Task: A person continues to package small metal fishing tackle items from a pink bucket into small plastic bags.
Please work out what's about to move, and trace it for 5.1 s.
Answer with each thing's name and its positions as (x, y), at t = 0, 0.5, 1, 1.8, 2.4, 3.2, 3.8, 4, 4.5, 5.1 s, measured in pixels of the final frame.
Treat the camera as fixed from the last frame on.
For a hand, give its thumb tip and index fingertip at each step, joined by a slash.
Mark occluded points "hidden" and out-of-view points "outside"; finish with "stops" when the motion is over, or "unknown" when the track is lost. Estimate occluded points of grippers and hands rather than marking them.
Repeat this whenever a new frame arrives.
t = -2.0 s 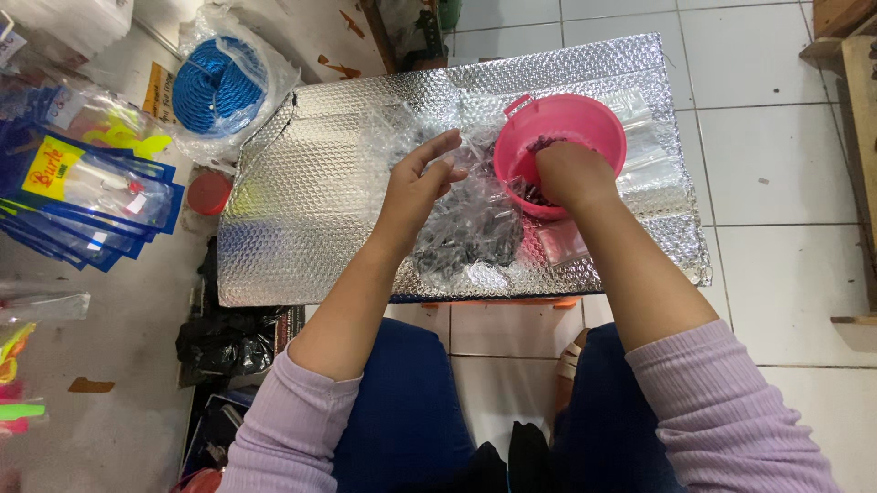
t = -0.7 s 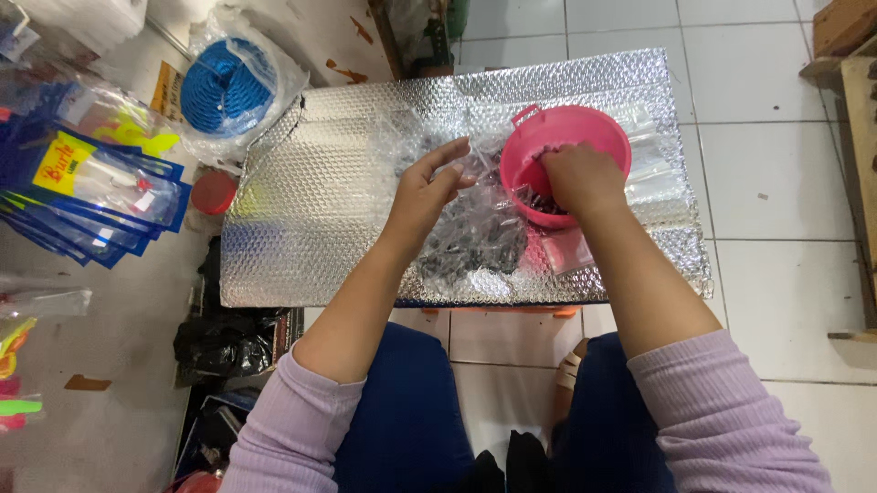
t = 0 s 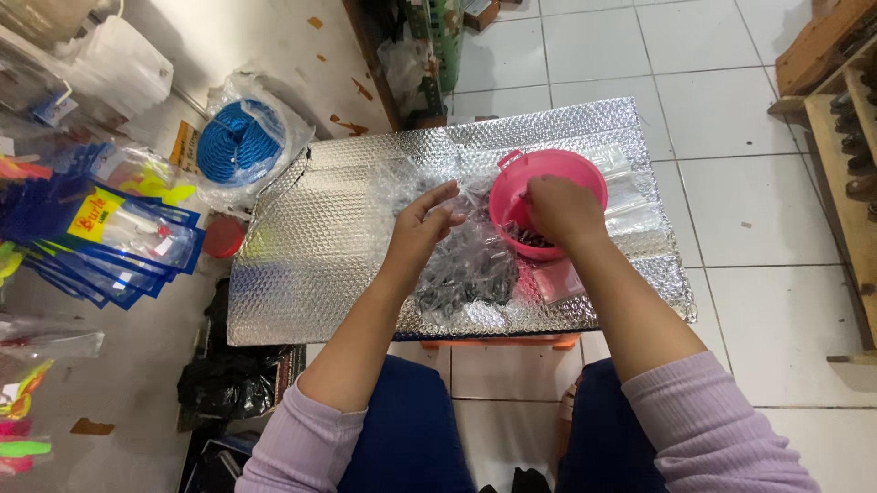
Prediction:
small clear plastic bag: (460, 211) (465, 207) (460, 211) (460, 214) (463, 203) (474, 201) (483, 205) (484, 208) (481, 211) (459, 197)
left hand: (447, 208)/(454, 180) (449, 210)/(457, 180) (449, 209)/(456, 181) (448, 213)/(457, 182) (450, 211)/(449, 171) (486, 230)/(482, 205) (492, 231)/(487, 215) (497, 249)/(488, 215) (496, 248)/(495, 226) (470, 203)/(477, 204)
right hand: (542, 209)/(539, 205) (475, 183)/(476, 166) (541, 229)/(539, 225) (538, 211)/(531, 209) (479, 205)/(471, 165) (462, 189)/(449, 191) (476, 184)/(470, 195) (473, 191)/(465, 194) (477, 181)/(464, 188) (469, 190)/(456, 168)

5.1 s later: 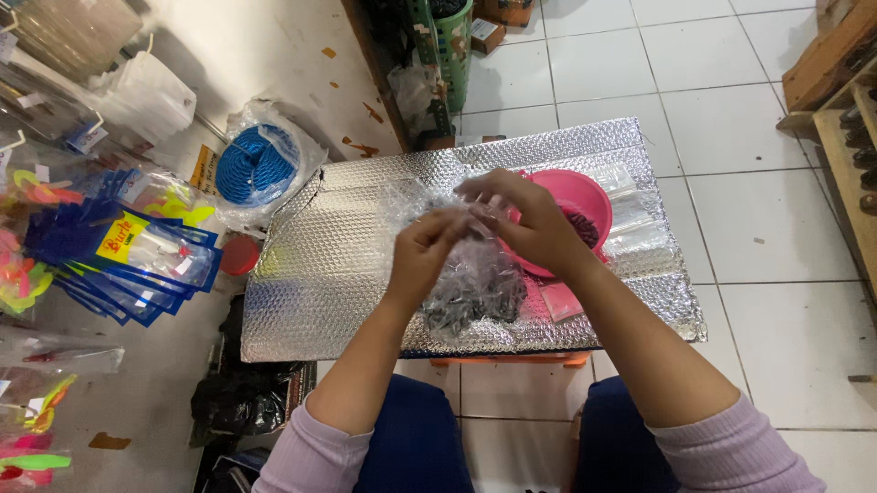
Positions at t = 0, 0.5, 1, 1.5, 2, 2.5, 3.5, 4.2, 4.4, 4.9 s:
small clear plastic bag: (463, 219) (369, 228) (345, 246) (392, 253) (402, 255) stops
left hand: (475, 224)/(482, 224) (361, 216)/(370, 209) (339, 239)/(345, 239) (401, 259)/(397, 252) (386, 233)/(374, 229) (371, 222)/(360, 200) stops
right hand: (474, 211)/(460, 190) (501, 191)/(487, 171) (507, 192)/(491, 179) (508, 197)/(489, 189) (557, 169)/(542, 153) (650, 192)/(660, 190) (641, 198)/(644, 193) (625, 202)/(637, 198) (617, 203)/(626, 197) (614, 206)/(620, 205)

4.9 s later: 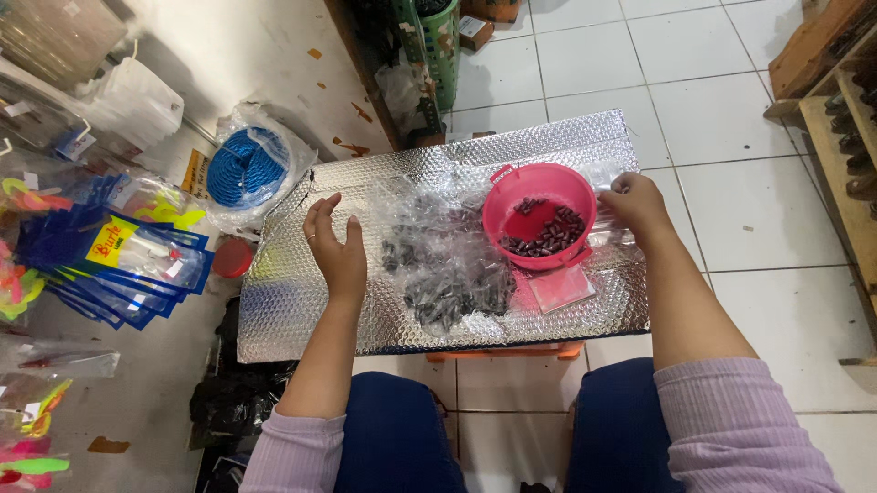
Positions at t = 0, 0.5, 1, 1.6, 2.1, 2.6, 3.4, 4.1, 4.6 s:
small clear plastic bag: (600, 189) (596, 178) (521, 169) (470, 195) (453, 205) (458, 201) (453, 200) (467, 211) (464, 207)
left hand: (356, 224)/(341, 200) (355, 222)/(340, 199) (458, 218)/(425, 189) (423, 200)/(412, 183) (433, 204)/(432, 203) (410, 201)/(412, 201) (397, 209)/(398, 206) (478, 216)/(460, 217) (465, 212)/(464, 213)
right hand: (600, 197)/(606, 196) (600, 188)/(607, 166) (537, 163)/(536, 116) (496, 205)/(487, 164) (483, 212)/(472, 180) (496, 183)/(496, 189) (501, 186)/(500, 185) (469, 192)/(475, 202) (464, 194)/(480, 211)

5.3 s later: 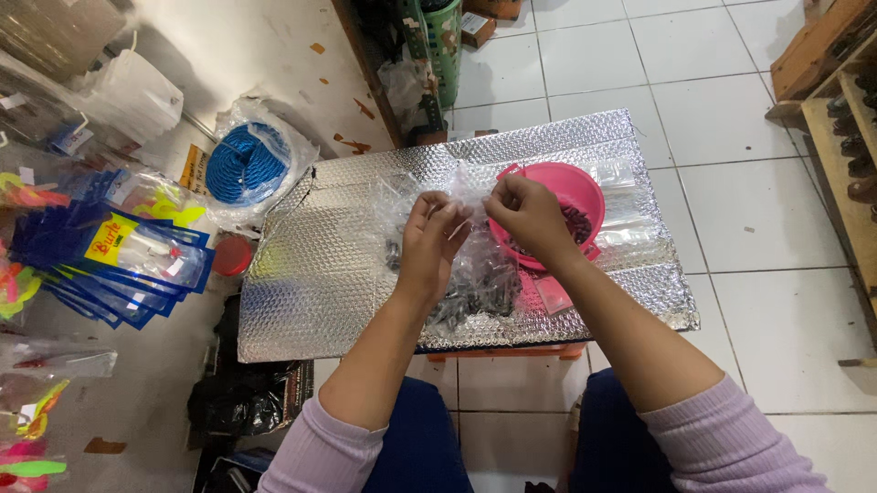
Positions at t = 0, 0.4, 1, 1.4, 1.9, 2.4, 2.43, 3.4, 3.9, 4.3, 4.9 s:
left hand: (454, 204)/(448, 203) (463, 218)/(473, 209) (461, 215)/(459, 202) (456, 223)/(475, 208) (459, 226)/(475, 212) (466, 226)/(470, 220) (465, 226)/(470, 221) (475, 227)/(484, 211) (454, 219)/(467, 205) (452, 229)/(480, 215) (442, 226)/(460, 197)
right hand: (484, 203)/(493, 207) (486, 207)/(497, 212) (477, 213)/(491, 212) (479, 212)/(491, 207) (477, 217)/(488, 209) (483, 215)/(487, 208) (483, 212)/(486, 204) (497, 207)/(513, 205) (475, 211)/(483, 204) (482, 211)/(488, 201) (568, 166)/(570, 160)

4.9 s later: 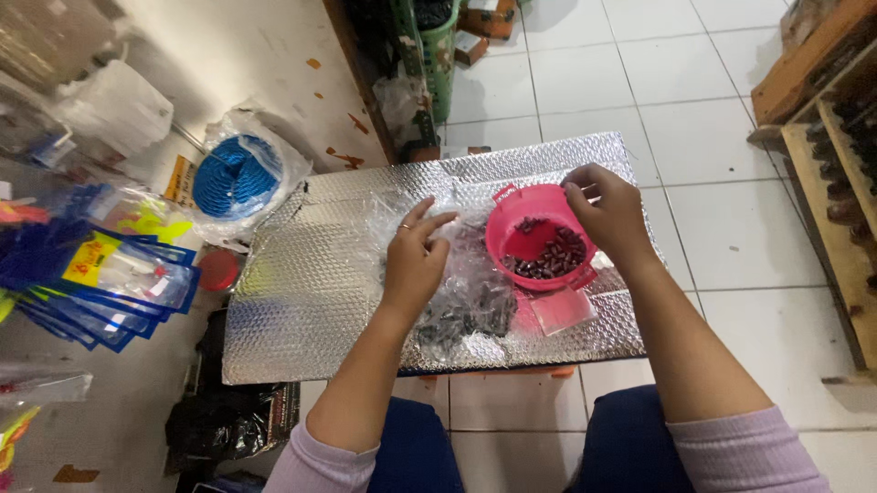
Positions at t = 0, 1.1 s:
small clear plastic bag: (449, 233) (481, 246)
left hand: (439, 248)/(458, 219) (494, 249)/(498, 228)
right hand: (564, 189)/(566, 183) (523, 290)/(544, 291)

